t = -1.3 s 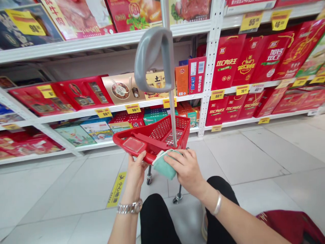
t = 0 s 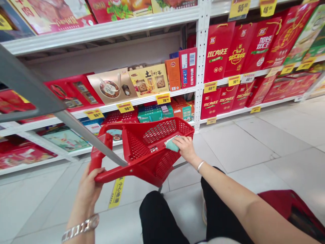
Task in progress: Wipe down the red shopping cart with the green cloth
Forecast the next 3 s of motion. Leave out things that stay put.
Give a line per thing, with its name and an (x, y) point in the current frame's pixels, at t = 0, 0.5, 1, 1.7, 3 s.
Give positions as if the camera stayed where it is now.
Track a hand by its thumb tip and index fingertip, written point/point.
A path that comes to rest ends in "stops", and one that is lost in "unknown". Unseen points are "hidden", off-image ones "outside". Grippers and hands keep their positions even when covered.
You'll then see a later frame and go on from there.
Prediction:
red shopping cart: (147, 149) (147, 153) (145, 154) (139, 154) (138, 154)
green cloth: (173, 144) (175, 141) (160, 158) (173, 148) (174, 149)
left hand: (106, 167)/(100, 160) (99, 172)/(92, 164) (92, 176)/(88, 166) (84, 177)/(80, 169) (80, 174)/(77, 168)
right hand: (179, 145)/(171, 142) (184, 142)/(174, 137) (167, 156)/(158, 154) (181, 147)/(172, 145) (181, 148)/(172, 145)

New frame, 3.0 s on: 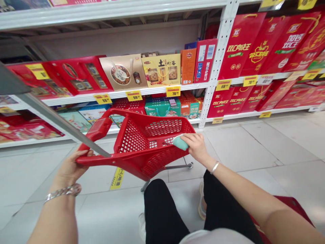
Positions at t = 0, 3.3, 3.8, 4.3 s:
green cloth: (181, 142) (179, 176) (184, 160) (180, 160)
right hand: (188, 142)/(179, 139) (183, 176)/(176, 174) (188, 159)/(182, 158) (188, 159)/(180, 156)

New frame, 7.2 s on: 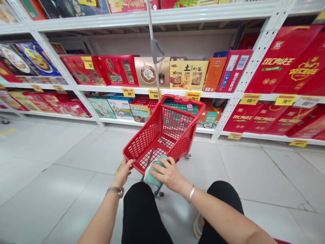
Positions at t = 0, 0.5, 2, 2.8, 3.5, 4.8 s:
green cloth: (154, 172) (182, 146) (188, 147) (163, 170) (192, 134) (190, 136)
right hand: (153, 172)/(151, 172) (183, 146)/(179, 144) (188, 147)/(184, 148) (164, 172)/(158, 172) (193, 134)/(187, 133) (192, 136)/(186, 135)

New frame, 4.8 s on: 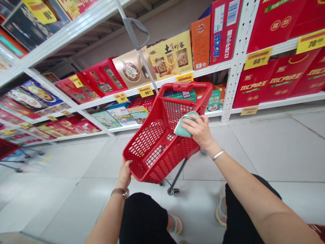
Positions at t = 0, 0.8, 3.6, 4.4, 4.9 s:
green cloth: (185, 125) (162, 156) (175, 143) (164, 158) (190, 122)
left hand: (133, 160)/(131, 155) (127, 165)/(126, 161) unknown
right hand: (186, 125)/(180, 126) (158, 155)/(159, 157) (172, 144)/(170, 144) (162, 158)/(162, 158) (190, 121)/(184, 122)

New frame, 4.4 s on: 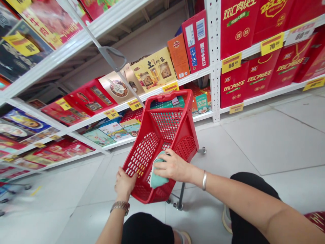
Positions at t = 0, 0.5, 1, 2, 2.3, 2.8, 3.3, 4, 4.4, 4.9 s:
red shopping cart: (161, 146) (160, 147) (158, 148) (151, 153) (149, 155) (142, 161) (131, 169) (131, 165) (137, 153) (149, 153)
green cloth: (158, 171) (179, 131) (164, 155) (163, 143) (171, 130) (186, 115) (164, 139) (159, 150) (141, 178) (182, 119)
right hand: (156, 171)/(157, 172) (178, 130)/(173, 131) (162, 157)/(161, 157) (160, 145)/(160, 145) (169, 131)/(166, 132) (193, 113)/(183, 111) (172, 133)/(159, 135) (163, 144)/(152, 146) (143, 173)/(136, 176) (191, 118)/(179, 115)

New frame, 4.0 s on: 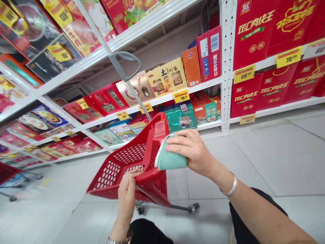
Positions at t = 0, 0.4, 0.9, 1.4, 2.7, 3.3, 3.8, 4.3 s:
red shopping cart: (140, 166) (146, 155) (157, 157) (155, 153) (146, 157) (146, 158) (146, 154) hidden
green cloth: (170, 155) (153, 181) (193, 126) (158, 171) (163, 163) (184, 134) (149, 178) (178, 137)
left hand: (132, 177)/(141, 175) (127, 174)/(136, 181) (131, 167)/(135, 176) (124, 160)/(127, 169) (116, 163)/(117, 172) (112, 164)/(113, 175) (115, 165)/(117, 173) unknown
right hand: (175, 149)/(164, 150) (154, 175)/(148, 177) (203, 125)/(191, 121) (161, 168)/(153, 170) (163, 164)/(158, 163) (193, 133)/(183, 130) (148, 181)/(144, 182) (185, 135)/(176, 132)

